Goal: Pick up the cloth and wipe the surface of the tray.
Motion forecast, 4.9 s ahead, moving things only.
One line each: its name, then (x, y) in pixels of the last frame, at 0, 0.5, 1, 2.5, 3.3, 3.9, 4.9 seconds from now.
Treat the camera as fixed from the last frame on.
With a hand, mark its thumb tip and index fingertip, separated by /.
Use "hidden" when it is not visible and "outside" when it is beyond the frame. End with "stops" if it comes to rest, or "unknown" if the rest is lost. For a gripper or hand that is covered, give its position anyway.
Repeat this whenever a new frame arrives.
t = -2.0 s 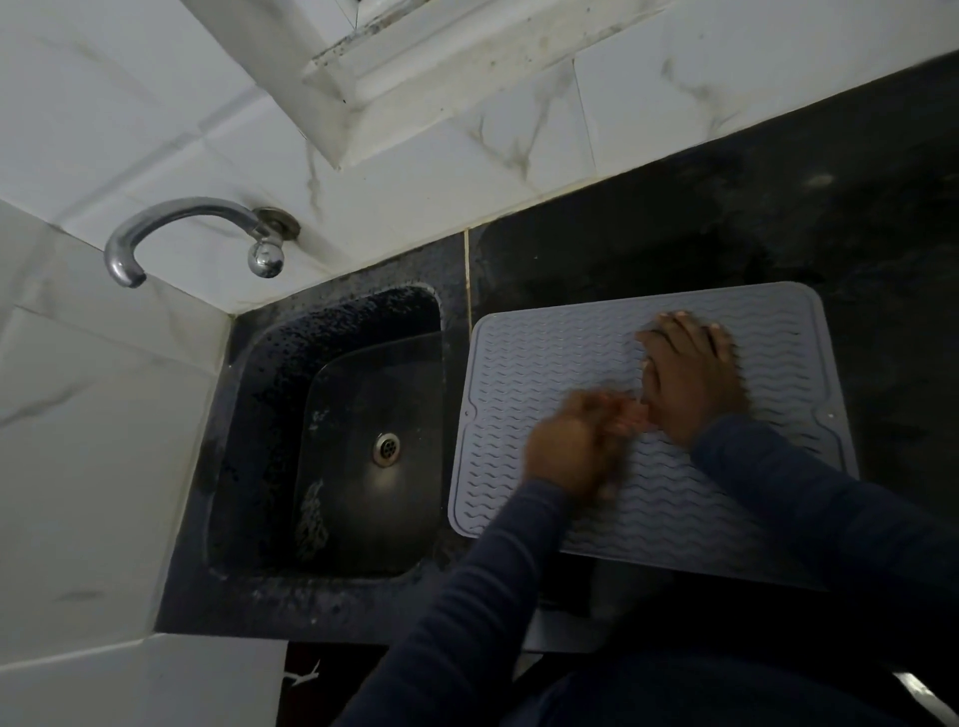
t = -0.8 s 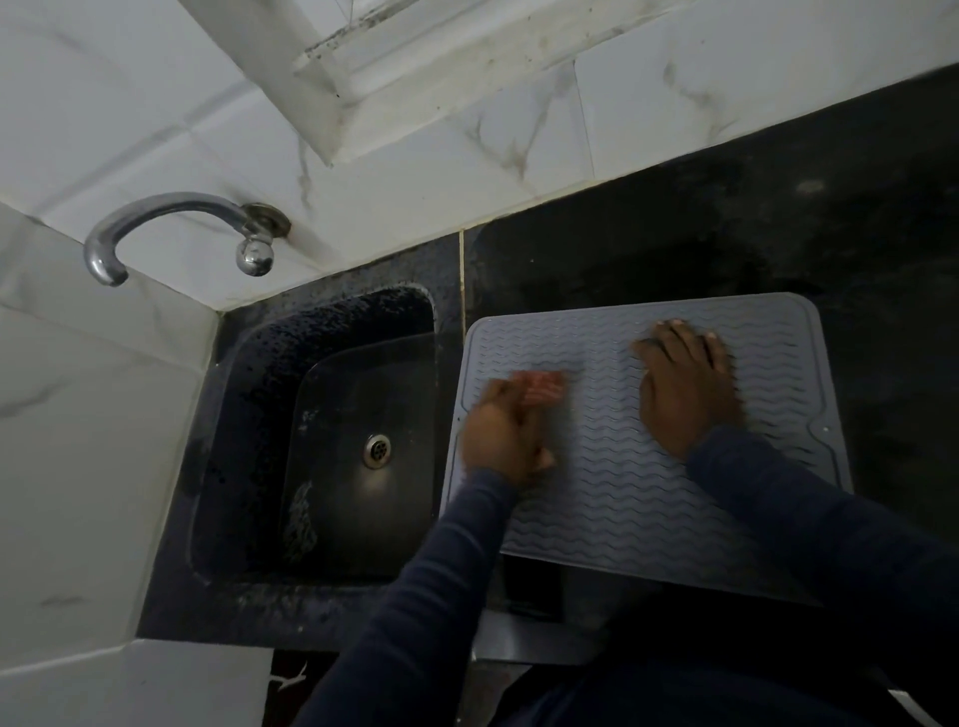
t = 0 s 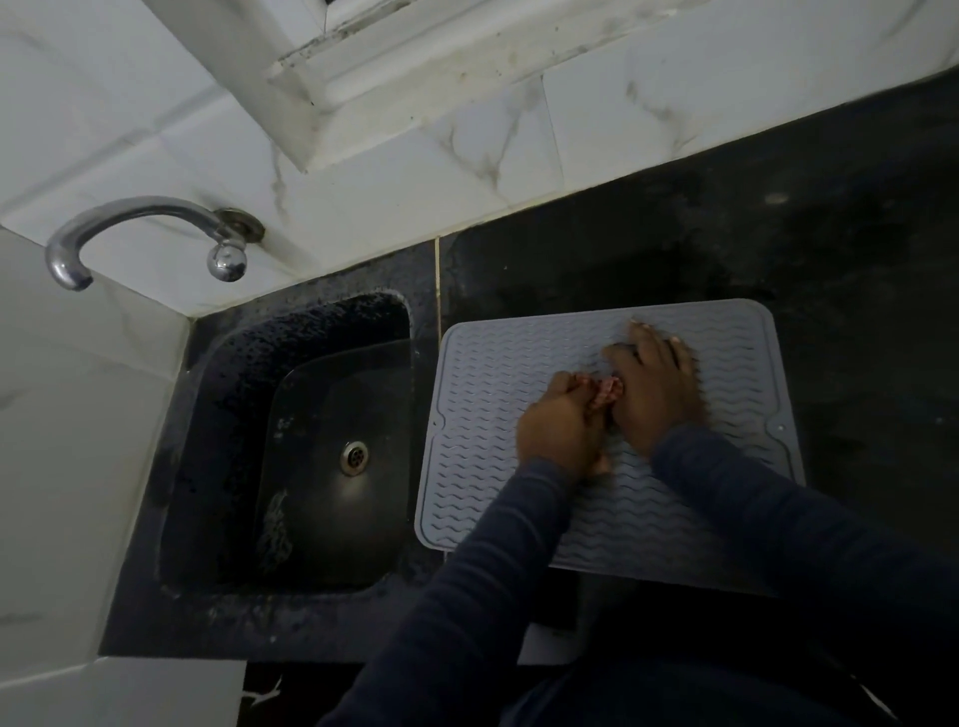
red checkered cloth: (601, 397) (542, 388) (455, 415) (586, 390) (496, 389) (499, 389) (591, 351)
left hand: (606, 401)/(593, 388) (548, 388)/(531, 376) (460, 368)/(443, 380) (587, 394)/(577, 375) (500, 366)/(484, 365) (501, 364)/(490, 358) (589, 349)/(578, 336)
right hand: (608, 380)/(610, 343) (617, 381)/(610, 345) (620, 378)/(610, 351) (617, 377)/(610, 349) (618, 377)/(612, 352) (622, 379)/(615, 351) (621, 346)/(627, 317)

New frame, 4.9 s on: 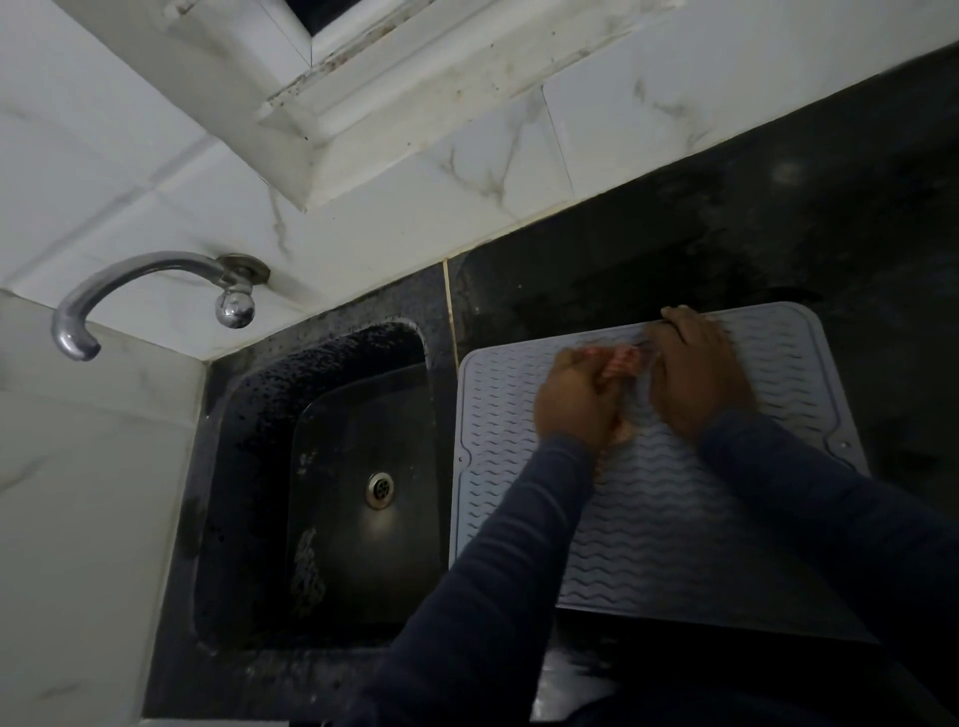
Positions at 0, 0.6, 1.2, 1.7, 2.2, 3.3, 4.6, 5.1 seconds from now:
red checkered cloth: (620, 372) (603, 359) (577, 359) (478, 391) (586, 348) (626, 342) (472, 384) (461, 420)
left hand: (618, 371)/(604, 356) (611, 357)/(592, 353) (579, 350)/(566, 344) (487, 349)/(467, 366) (594, 324)/(568, 335) (639, 320)/(621, 329) (457, 368)/(454, 359) (449, 389)/(441, 386)
right hand: (652, 363)/(655, 330) (651, 362)/(649, 331) (652, 360)/(647, 324) (660, 355)/(648, 319) (655, 357)/(647, 320) (648, 347)/(659, 303) (655, 349)/(659, 313) (654, 355)/(652, 322)

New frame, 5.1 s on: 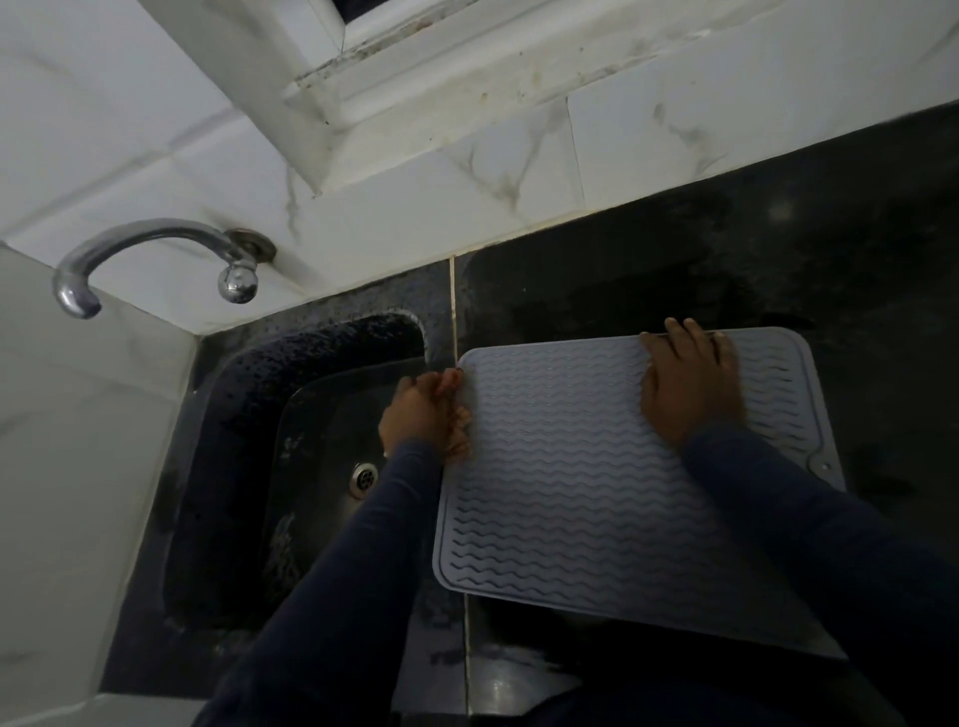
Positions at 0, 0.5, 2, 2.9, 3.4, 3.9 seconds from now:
red checkered cloth: (456, 415) (479, 415) (496, 388) (471, 378) (458, 410) (454, 371)
left hand: (447, 383)/(439, 380) (469, 419)/(462, 398) (475, 433)/(482, 406) (530, 390)/(511, 356) unknown
right hand: (651, 367)/(651, 335) (649, 369)/(649, 332) (471, 367)/(475, 357) (443, 380)/(465, 360) (436, 414)/(455, 390) (426, 380)/(451, 367)

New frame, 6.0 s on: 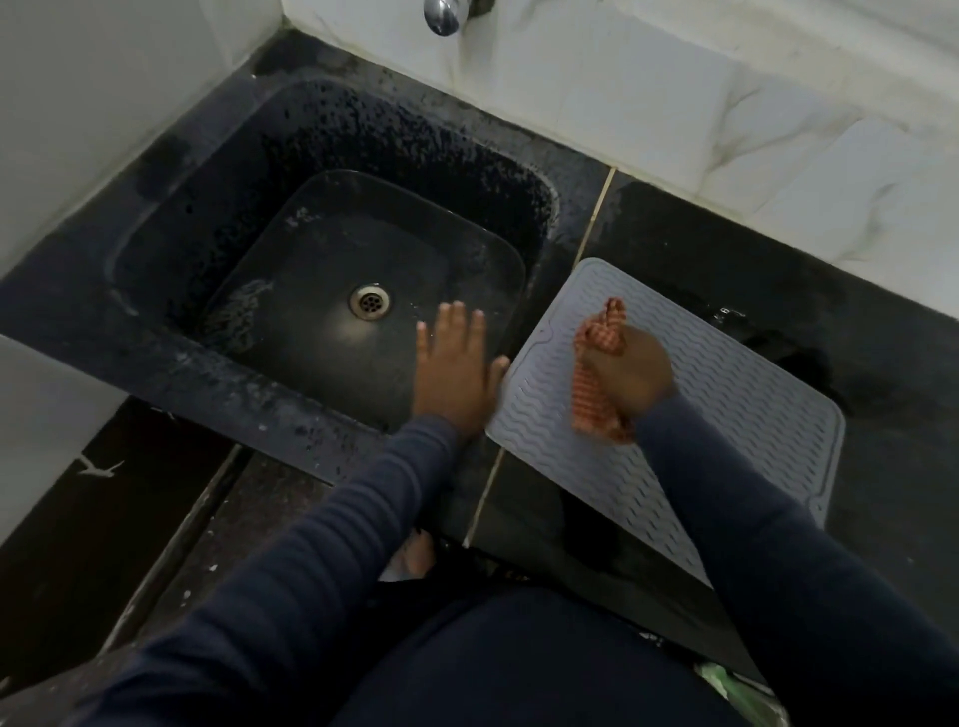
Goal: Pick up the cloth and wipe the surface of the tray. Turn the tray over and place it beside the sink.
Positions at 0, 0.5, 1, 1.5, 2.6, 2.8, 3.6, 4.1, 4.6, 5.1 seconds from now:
red checkered cloth: (595, 378) (585, 405) (604, 415) (720, 471) (906, 510) (931, 510) outside outside stops
gray ribbed silicone tray: (667, 412) (667, 412) (667, 412) (667, 412) (681, 425) (678, 427) (718, 416) (745, 291) (737, 299) (737, 306)
left hand: (502, 358)/(476, 314) (479, 338)/(460, 313) (484, 309)/(481, 295) (624, 374)/(606, 338) (584, 342)/(560, 313) (576, 330)/(558, 307) (617, 284)/(615, 302) (643, 231)/(623, 239) (604, 275)/(590, 273) (598, 286)/(585, 278)
right hand: (583, 338)/(581, 353) (575, 373)/(580, 374) (584, 383)/(594, 375) (683, 454)/(689, 456) (831, 521)/(905, 515) (852, 501)/(896, 487) (880, 421)/(878, 429) (876, 344)/(863, 358) (852, 394)/(849, 412) (855, 403)/(852, 427)

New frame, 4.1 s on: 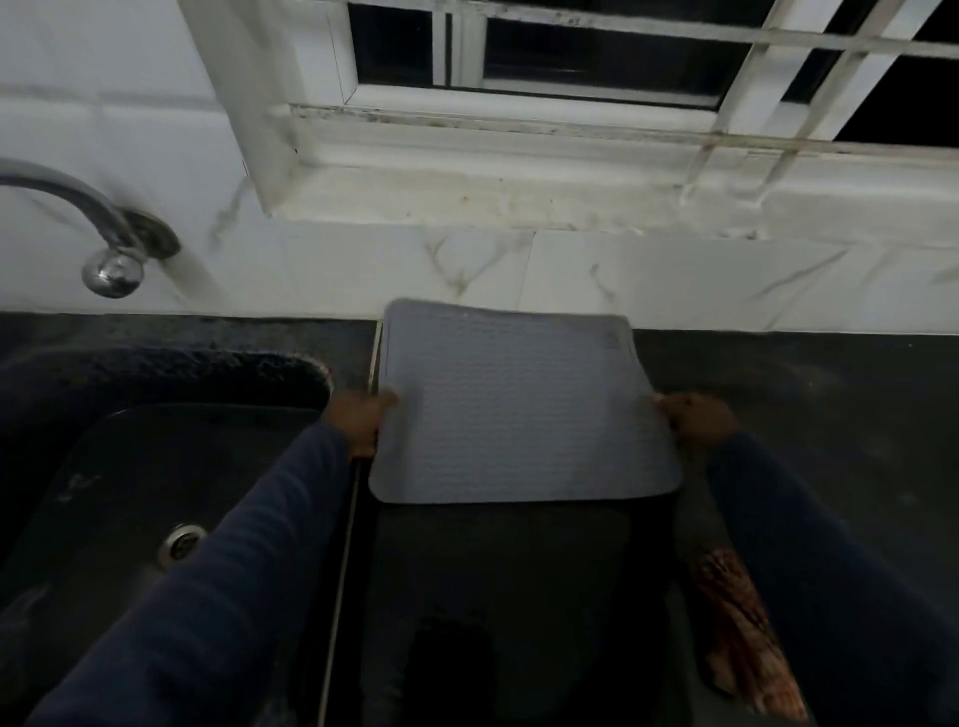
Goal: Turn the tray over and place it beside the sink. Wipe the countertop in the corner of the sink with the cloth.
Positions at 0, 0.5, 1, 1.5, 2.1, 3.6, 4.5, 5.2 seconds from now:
red checkered cloth: (742, 630) (742, 630) (742, 630) (742, 630) hidden (820, 682) outside outside
left hand: (401, 391)/(394, 400) (386, 444)/(378, 443) (385, 457)/(374, 450) (388, 456)/(366, 453) (470, 453)/(450, 410) (610, 612)/(599, 587) (28, 710)/(74, 664) outside
right hand: (654, 400)/(655, 411) (662, 449)/(670, 464) (669, 455)/(679, 477) (668, 459)/(678, 474) (472, 407)/(478, 366) (716, 633)/(749, 585) (137, 678)/(178, 573) outside/(4, 468)

